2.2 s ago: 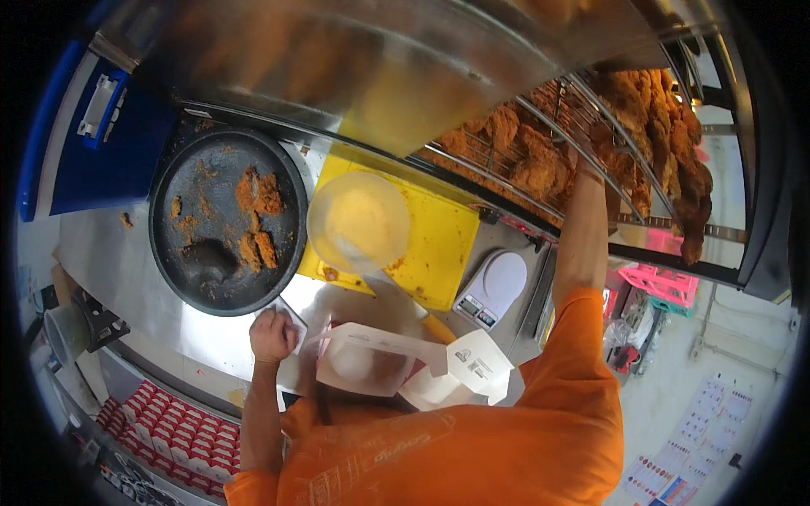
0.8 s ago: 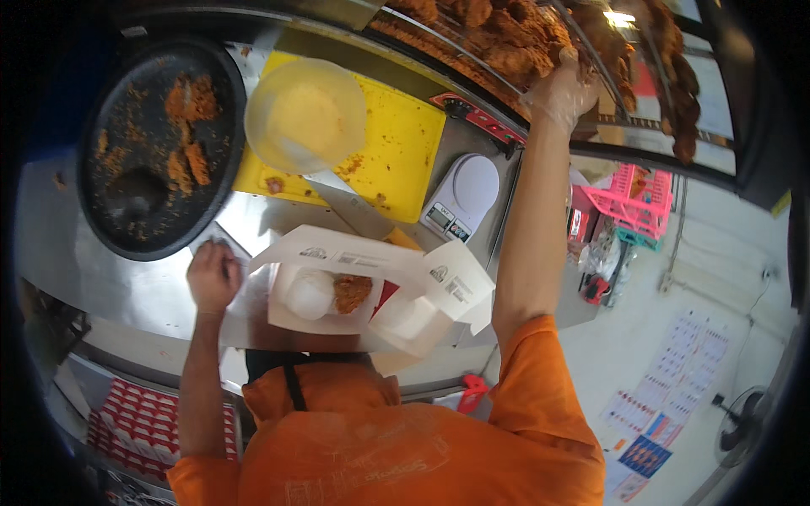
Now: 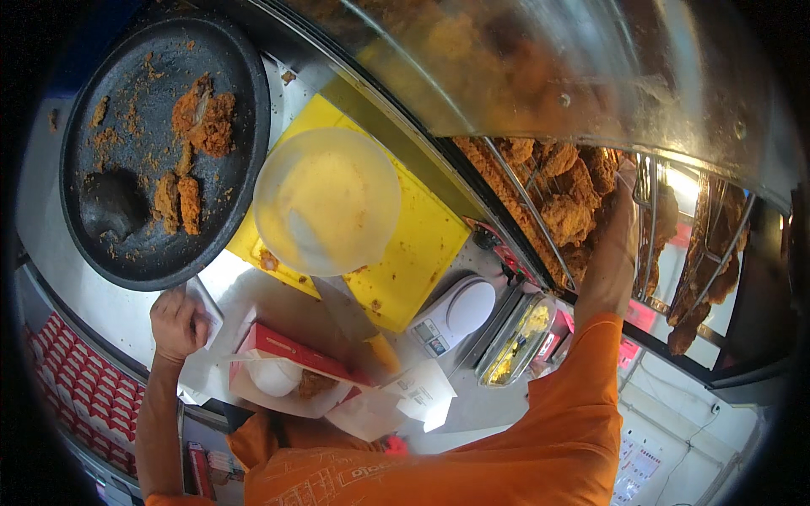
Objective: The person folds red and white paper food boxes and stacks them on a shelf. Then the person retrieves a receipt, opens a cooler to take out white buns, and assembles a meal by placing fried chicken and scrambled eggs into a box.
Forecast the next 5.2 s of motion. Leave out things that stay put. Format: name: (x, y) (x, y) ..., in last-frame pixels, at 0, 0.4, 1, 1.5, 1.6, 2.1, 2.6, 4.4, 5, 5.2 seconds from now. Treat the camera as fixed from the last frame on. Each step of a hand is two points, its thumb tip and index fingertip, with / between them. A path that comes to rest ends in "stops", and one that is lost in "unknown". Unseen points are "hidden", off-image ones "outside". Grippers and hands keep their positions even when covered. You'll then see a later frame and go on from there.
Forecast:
white paper receipt: (206, 307) (207, 300) (203, 284) (208, 279) (208, 282) (206, 279) (209, 277) (138, 335) (194, 366) (198, 358)
fried chicken piece: hidden (614, 213) (558, 339) (471, 494) outside (478, 501) outside hidden hidden (394, 419)
left hand: (198, 316)/(193, 310) (199, 305)/(195, 303) (203, 292)/(200, 289) (203, 284)/(202, 282) (203, 283)/(202, 281) (202, 279)/(201, 278) (204, 278)/(203, 275) (133, 324)/(141, 325) (192, 358)/(197, 359) (190, 344)/(196, 338)
right hand: (613, 187)/(625, 180) (595, 245)/(612, 229) (552, 366)/(573, 338) outside outside outside/(487, 499) outside (445, 293)/(450, 282) (433, 226)/(441, 227) (363, 306)/(378, 293)

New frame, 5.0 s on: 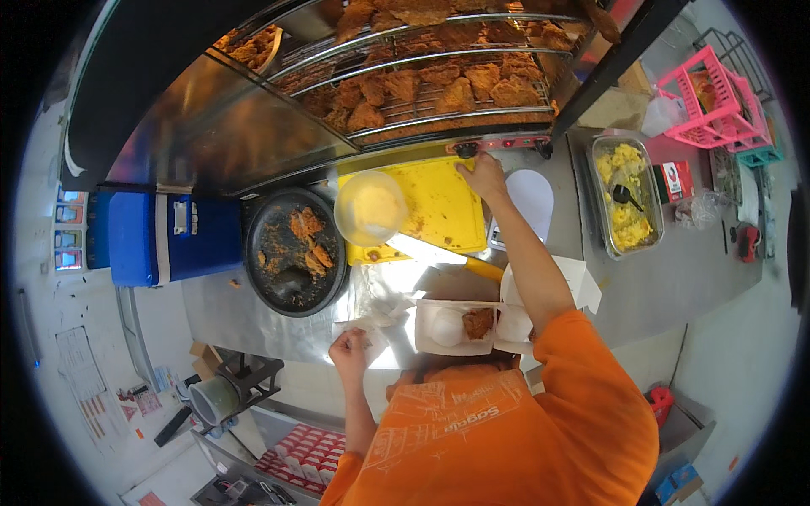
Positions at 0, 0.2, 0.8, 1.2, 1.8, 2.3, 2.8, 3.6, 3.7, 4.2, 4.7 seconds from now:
white paper receipt: (361, 336) (366, 335) (417, 279) (457, 242) (188, 197) (225, 155) (342, 255) (529, 280) (563, 284) (660, 294) (657, 262)
fried chicken piece: hidden (543, 331) (543, 331) (543, 331) (543, 331) (543, 331) (543, 331) (628, 305) (655, 294) (694, 285) (694, 285)
red and white paper food box: (456, 326) (456, 326) (456, 326) (456, 326) (456, 326) (456, 326) (456, 326) (574, 297) (612, 286) (654, 288) (654, 288)
red and white paper food box: (538, 310) (538, 310) (538, 310) (538, 310) (538, 310) (527, 318) (545, 301) (630, 292) (659, 281) (705, 260) (705, 260)
yellow-handled knife: (443, 257) (438, 252) (491, 223) (460, 221) (460, 184) stops
black plastic scoop: (623, 195) (623, 195) (623, 195) (623, 195) (623, 195) (623, 195) (623, 195) (623, 195) (623, 195) (623, 195) (607, 187)
sliding glass warmer door: (221, 137) (221, 137) (221, 137) (221, 137) (226, 125) (317, 105) (516, 86) stops
left hand: (355, 330)/(363, 333) (356, 326)/(363, 325) (410, 267)/(417, 258) (447, 224)/(455, 222) (195, 179)/(180, 185) (248, 142)/(246, 147) (353, 252)/(353, 250) (535, 309)/(529, 297) (574, 308)/(571, 289) (653, 318)/(657, 255) (657, 279)/(643, 236)
right hand: (459, 173)/(472, 169) (473, 255)/(481, 241) (558, 246)/(564, 229) (511, 256)/(521, 240) (522, 240)/(533, 233) (564, 270)/(567, 271) (576, 338)/(589, 334) (634, 305)/(644, 300) (658, 296)/(673, 294) (663, 317)/(662, 316) (616, 205)/(617, 202)

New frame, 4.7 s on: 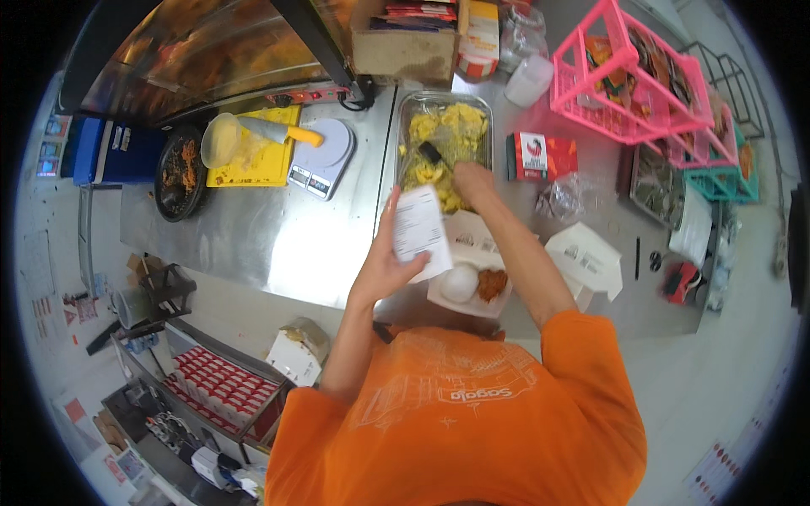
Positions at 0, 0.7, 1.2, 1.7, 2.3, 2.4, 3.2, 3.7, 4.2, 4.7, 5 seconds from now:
white paper receipt: (421, 231) (378, 157) (379, 195) (381, 188) (383, 182) (383, 181) (368, 226) (360, 247) (400, 290) (402, 295) (425, 292)
black plastic scoop: (430, 153) (443, 171) (422, 195) (469, 127) (417, 190) (418, 190) (475, 260) (494, 265) (461, 287) (462, 292) (463, 295)
left hand: (424, 255)/(394, 193) (410, 167)/(400, 161) (406, 207)/(396, 185) (409, 202)/(399, 178) (412, 194)/(404, 174) (414, 195)/(405, 174) (395, 241)/(378, 221) (381, 259)/(376, 246) (414, 313)/(409, 294) (407, 314)/(408, 303) (437, 312)/(430, 300)
right hand: (455, 179)/(462, 178) (465, 189)/(472, 186) (457, 202)/(458, 198) (476, 156)/(483, 154) (436, 208)/(446, 216) (438, 201)/(447, 215) (496, 273)/(496, 285) (492, 297)/(498, 284) (473, 315)/(474, 304) (471, 316)/(472, 306) (475, 318)/(476, 310)

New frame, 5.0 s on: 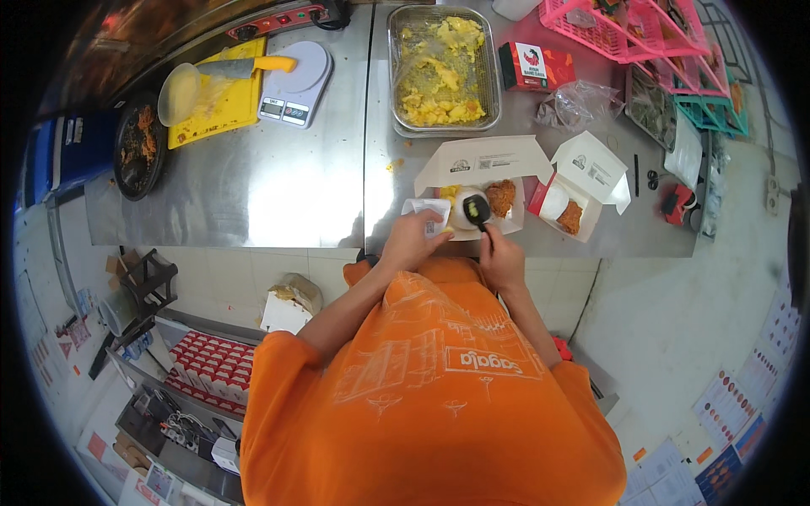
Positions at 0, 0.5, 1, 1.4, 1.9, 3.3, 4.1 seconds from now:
white paper receipt: (428, 213) (410, 197) (406, 199) (407, 198) (364, 140) (377, 109) (374, 103)
black plastic scoop: (476, 209) (447, 206) (479, 216) (447, 209) (482, 74) (468, 111) (427, 110)
left hand: (444, 233)/(435, 222) (444, 231)/(439, 219) (440, 229)/(437, 216) (439, 223)/(438, 213) (390, 145)/(385, 139) (416, 140)/(396, 111) (410, 122)/(396, 108)
right hand: (486, 237)/(485, 229) (450, 226)/(451, 226) (486, 237)/(483, 236) (439, 231)/(442, 236) (491, 103)/(497, 100) (478, 128)/(486, 128) (451, 115)/(452, 119)

